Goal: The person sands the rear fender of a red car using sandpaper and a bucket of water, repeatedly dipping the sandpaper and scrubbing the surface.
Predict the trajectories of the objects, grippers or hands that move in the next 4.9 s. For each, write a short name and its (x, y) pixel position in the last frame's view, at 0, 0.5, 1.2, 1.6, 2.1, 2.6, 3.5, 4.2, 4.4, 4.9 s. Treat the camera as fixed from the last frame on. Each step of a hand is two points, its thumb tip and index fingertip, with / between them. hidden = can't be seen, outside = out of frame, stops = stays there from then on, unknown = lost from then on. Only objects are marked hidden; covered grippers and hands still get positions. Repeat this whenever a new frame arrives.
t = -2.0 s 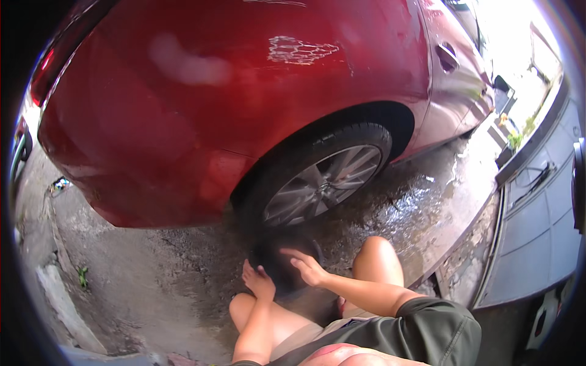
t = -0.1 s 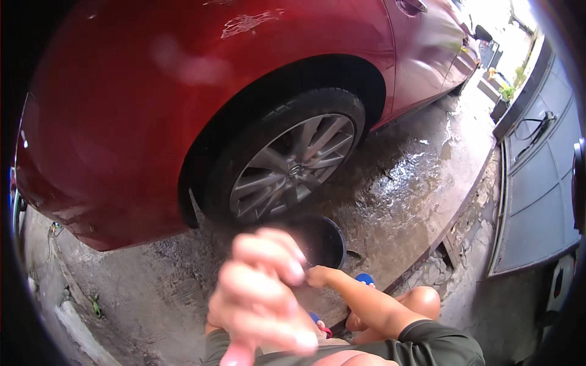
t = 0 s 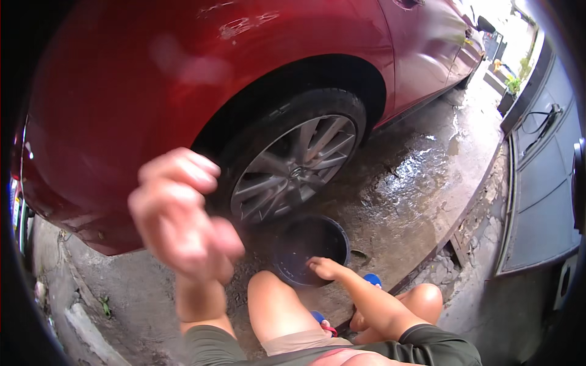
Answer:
black sandpaper: hidden hidden hidden hidden (377, 148) outside outside outside outside outside
right hand: (310, 267)/(306, 265) (302, 260)/(304, 256) (319, 247)/(311, 240) (316, 260)/(311, 253) (391, 138)/(383, 130) (206, 34)/outside (193, 38)/(159, 9) (312, 25)/outside (180, 47)/(140, 19) (218, 31)/(173, 4)

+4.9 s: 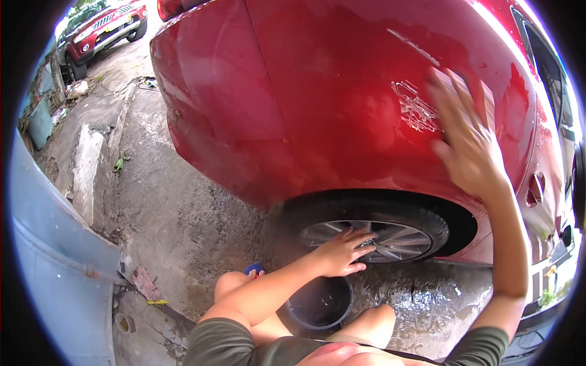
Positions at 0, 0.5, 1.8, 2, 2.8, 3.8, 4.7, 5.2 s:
black sandpaper: (432, 65) (423, 60) (493, 186) (459, 144) (483, 186) (464, 162) (492, 206) (430, 145)
left hand: (364, 267)/(375, 248) (366, 275)/(371, 262) (356, 284)/(349, 277) (365, 288)/(359, 281) (355, 283)/(353, 274) (354, 286)/(357, 274) (346, 278)/(347, 264) (346, 277)/(347, 264)
right hand: (438, 137)/(434, 85) (401, 137)/(394, 81) (466, 212)/(475, 173) (423, 207)/(434, 156) (435, 193)/(470, 173) (416, 190)/(454, 163) (445, 195)/(478, 180) (399, 186)/(442, 157)

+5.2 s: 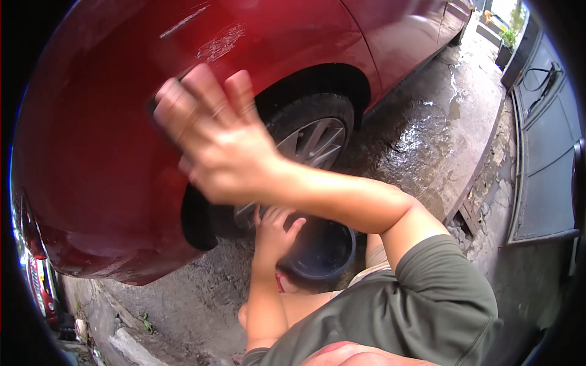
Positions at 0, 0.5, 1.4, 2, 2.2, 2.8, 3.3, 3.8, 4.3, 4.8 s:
black sandpaper: (169, 108) (306, 39) (301, 31) (275, 29) (154, 131) (303, 21) (284, 29) (190, 80) (144, 132) (148, 131)
left hand: (301, 223)/(290, 213) (296, 216)/(288, 211) (230, 133)/(219, 80) (266, 212)/(244, 195) (276, 212)/(261, 194) (295, 219)/(282, 203) (297, 215)/(285, 198) (296, 212)/(285, 194) (293, 214)/(281, 197) (302, 211)/(295, 195)
right hand: (201, 154)/(184, 100) (266, 89)/(276, 47) (286, 33)/(289, 18) (243, 39)/(255, 21) (172, 104)/(171, 84) (261, 31)/(276, 19) (250, 40)/(259, 29) (184, 96)/(197, 86) (152, 106)/(147, 96) (148, 124)/(142, 111)

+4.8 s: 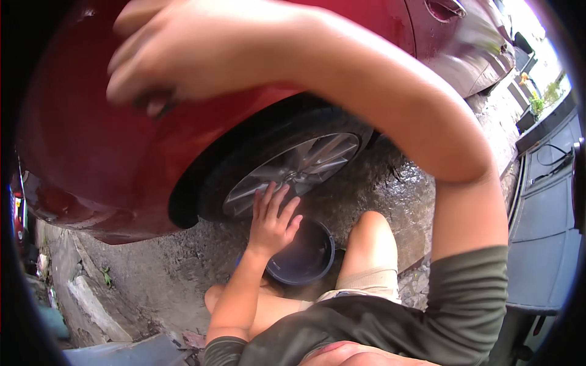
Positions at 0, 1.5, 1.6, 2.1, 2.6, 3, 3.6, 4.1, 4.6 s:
left hand: (297, 218)/(296, 201) (171, 164)/(104, 133) (234, 118)/(182, 51) (310, 82)/(338, 24) (198, 172)/(175, 128) (203, 179)/(180, 150) (244, 205)/(215, 178) (298, 245)/(289, 227) (288, 237)/(288, 226)
right hand: (163, 92)/(160, 74) (304, 240)/(309, 239) (303, 240)/(306, 238) (315, 236)/(312, 230) (326, 242)/(319, 231) (328, 245)/(330, 243) (323, 235)/(319, 228) (314, 244)/(316, 241) (319, 245)/(314, 236)

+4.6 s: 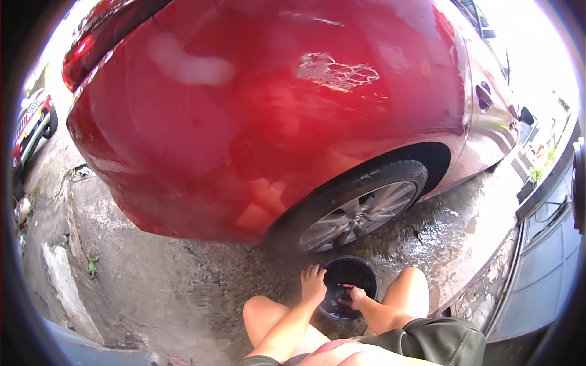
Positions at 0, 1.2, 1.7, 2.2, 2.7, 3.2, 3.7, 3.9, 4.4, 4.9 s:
black sandpaper: hidden (351, 294) (351, 295) (354, 298) (374, 312) (410, 83) (420, 331) (409, 329) (325, 314) (346, 307)
left hand: (323, 282)/(325, 271) (330, 279)/(333, 276) (337, 277)/(339, 273) (334, 311)/(329, 304) outside outside outside outside outside outside
right hand: (348, 294)/(343, 286) (353, 292)/(349, 285) (349, 290)/(344, 285) (359, 295)/(355, 287) (381, 307)/(373, 300) (419, 65)/(392, 70) (417, 323)/(413, 322) (407, 326)/(403, 323) (328, 315)/(322, 305) (352, 306)/(353, 298)

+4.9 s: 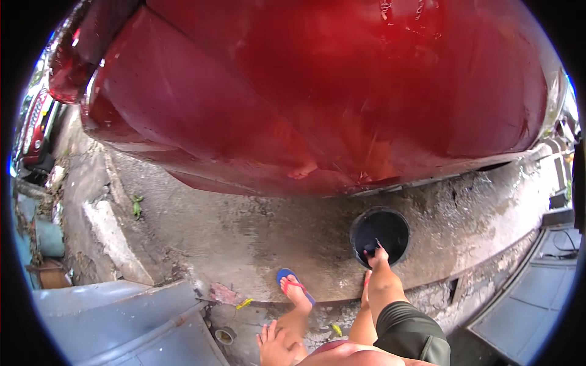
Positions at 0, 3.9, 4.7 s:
right hand: (375, 248)/(378, 241) (289, 43)/outside (334, 39)/outside

